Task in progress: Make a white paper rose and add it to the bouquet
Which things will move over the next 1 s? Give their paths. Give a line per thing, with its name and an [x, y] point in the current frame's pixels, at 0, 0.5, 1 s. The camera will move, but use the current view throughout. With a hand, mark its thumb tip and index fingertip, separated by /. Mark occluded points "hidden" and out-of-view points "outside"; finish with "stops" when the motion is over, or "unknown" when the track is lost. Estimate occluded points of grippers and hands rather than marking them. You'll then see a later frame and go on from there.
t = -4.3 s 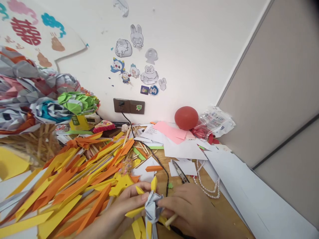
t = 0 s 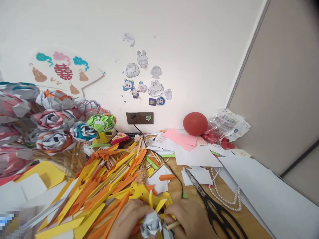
white paper rose with yellow strips: [152, 224] [157, 212] [154, 210]
wooden stick: [173, 225] [180, 218] [181, 204]
right hand: [168, 218]/[168, 218] [176, 208]/[172, 210] [176, 199]/[173, 191]

